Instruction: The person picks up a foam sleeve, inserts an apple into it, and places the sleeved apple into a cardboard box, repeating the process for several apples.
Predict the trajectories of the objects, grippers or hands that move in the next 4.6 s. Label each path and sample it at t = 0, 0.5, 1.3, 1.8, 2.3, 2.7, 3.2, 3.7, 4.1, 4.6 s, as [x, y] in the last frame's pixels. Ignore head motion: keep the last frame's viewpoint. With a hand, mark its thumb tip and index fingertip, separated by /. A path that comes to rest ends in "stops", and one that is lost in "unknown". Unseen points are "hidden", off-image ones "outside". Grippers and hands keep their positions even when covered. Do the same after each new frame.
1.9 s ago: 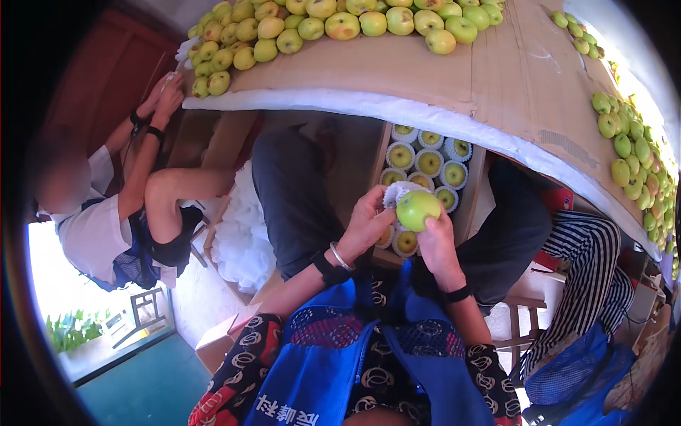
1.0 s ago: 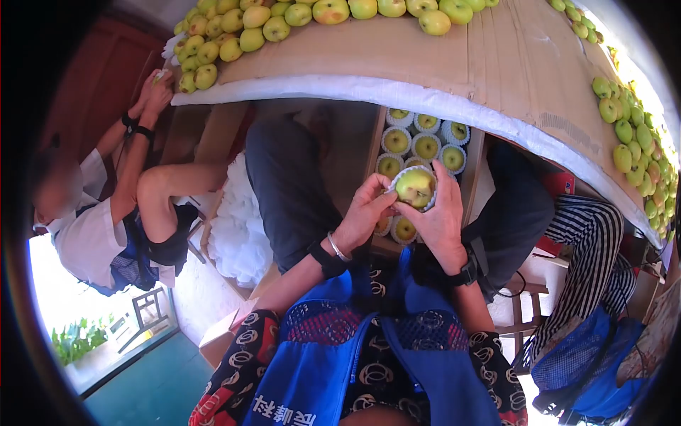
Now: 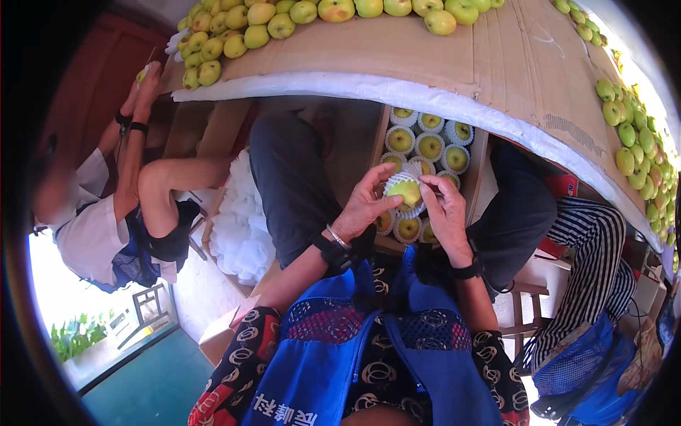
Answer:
green apple: [404, 193] [402, 194] [403, 183] [412, 181] [408, 180] [397, 183] [391, 196] [389, 191] [384, 187] [383, 176]
white foam net sleeve: [404, 189] [408, 179] [406, 174] [410, 176] [408, 178] [400, 189] [395, 200] [388, 190] [383, 185] [384, 178]
left hand: [399, 196]/[398, 170] [398, 197]/[400, 174] [390, 190]/[391, 166] [394, 194]/[392, 188] [408, 212]/[404, 210] [377, 153]/[379, 138] [378, 160]/[386, 168] [376, 165]/[396, 171] [371, 157]/[394, 163] [365, 157]/[392, 154]
right hand: [423, 189]/[425, 176] [410, 192]/[411, 186] [400, 200]/[418, 172] [415, 191]/[417, 173] [419, 193]/[416, 175] [407, 206]/[405, 176] [401, 213]/[398, 185] [399, 198]/[396, 185] [395, 219]/[394, 198] [396, 201]/[408, 175]

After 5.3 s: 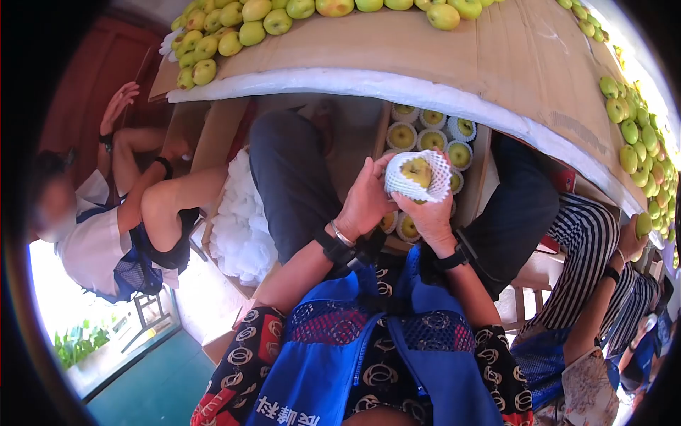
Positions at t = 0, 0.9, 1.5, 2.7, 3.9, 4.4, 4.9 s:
green apple: [415, 175] [388, 183] [397, 196] [393, 184] [395, 202] [386, 184] [385, 186]
white foam net sleeve: [417, 178] [388, 183] [397, 197] [392, 184] [391, 205] [385, 189] [388, 186]
left hand: [369, 156]/[403, 159] [367, 157]/[397, 158] [384, 167]/[402, 171] [365, 156]/[394, 156] [394, 177]/[403, 184] [368, 160]/[398, 164] [368, 161]/[387, 168]
right hand: [394, 196]/[429, 157] [388, 215]/[412, 166] [407, 212]/[409, 185] [407, 201]/[408, 180] [395, 210]/[404, 178] [417, 192]/[411, 187] [393, 201]/[400, 184]

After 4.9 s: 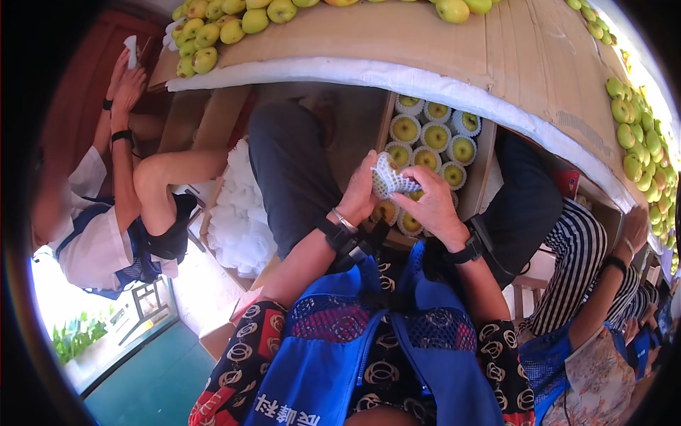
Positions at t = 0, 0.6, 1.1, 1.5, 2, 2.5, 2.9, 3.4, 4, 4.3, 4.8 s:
green apple: [388, 179] [392, 169] [412, 177] [397, 179] [398, 188] [392, 190] [387, 192] [383, 193] [424, 182] [444, 198] [442, 198]
white foam net sleeve: [392, 179] [390, 173] [410, 178] [399, 179] [399, 189] [393, 191] [389, 193] [383, 193] [419, 184] [442, 201] [440, 199]
left hand: [371, 154]/[391, 160] [369, 147]/[398, 142] [372, 146]/[402, 144] [381, 152]/[404, 157] [386, 160]/[400, 165] [378, 161]/[394, 167] [373, 164]/[391, 169] [375, 168]/[387, 175] [374, 169]/[384, 175] [373, 168]/[380, 165] [376, 168]/[382, 164]
right hand: [397, 195]/[404, 178] [410, 204]/[438, 168] [393, 193]/[437, 148] [397, 194]/[420, 151] [414, 171]/[401, 164] [415, 168]/[393, 168] [407, 179]/[392, 168] [372, 214]/[388, 166] [414, 190]/[425, 163] [438, 193]/[448, 190] [437, 193]/[457, 186]

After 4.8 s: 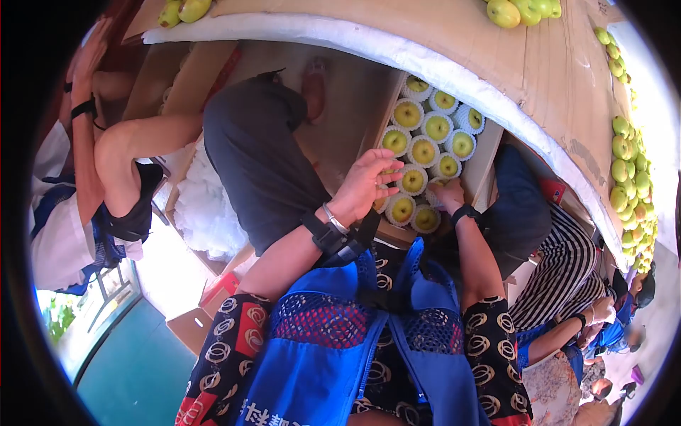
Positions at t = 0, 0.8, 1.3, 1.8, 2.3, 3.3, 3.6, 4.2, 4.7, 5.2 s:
left hand: [388, 161]/[392, 156] [412, 180]/[418, 182] [402, 169]/[407, 171] [399, 167]/[404, 166] [397, 166]/[402, 165] [393, 169]/[399, 167] [394, 168]/[398, 167] [348, 177]/[364, 160] [314, 126]/[308, 94] [336, 93]/[333, 72]
right hand: [430, 186]/[450, 180] [426, 182]/[450, 176] [424, 190]/[447, 184] [458, 162]/[458, 157] [446, 176]/[447, 160] [416, 161]/[418, 140] [416, 161]/[417, 140] [414, 184]/[415, 176] [525, 180]/[521, 174] [523, 183]/[521, 183]

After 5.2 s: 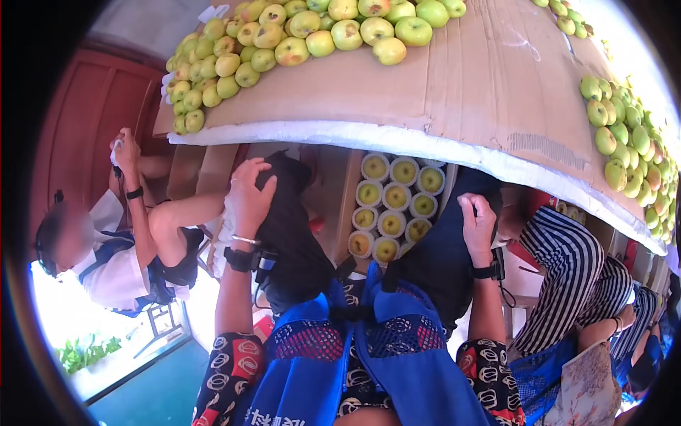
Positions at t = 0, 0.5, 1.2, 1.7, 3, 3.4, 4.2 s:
left hand: [271, 179]/[266, 166] [270, 187]/[265, 173] [319, 191]/[316, 171] [355, 206]/[359, 193] unknown

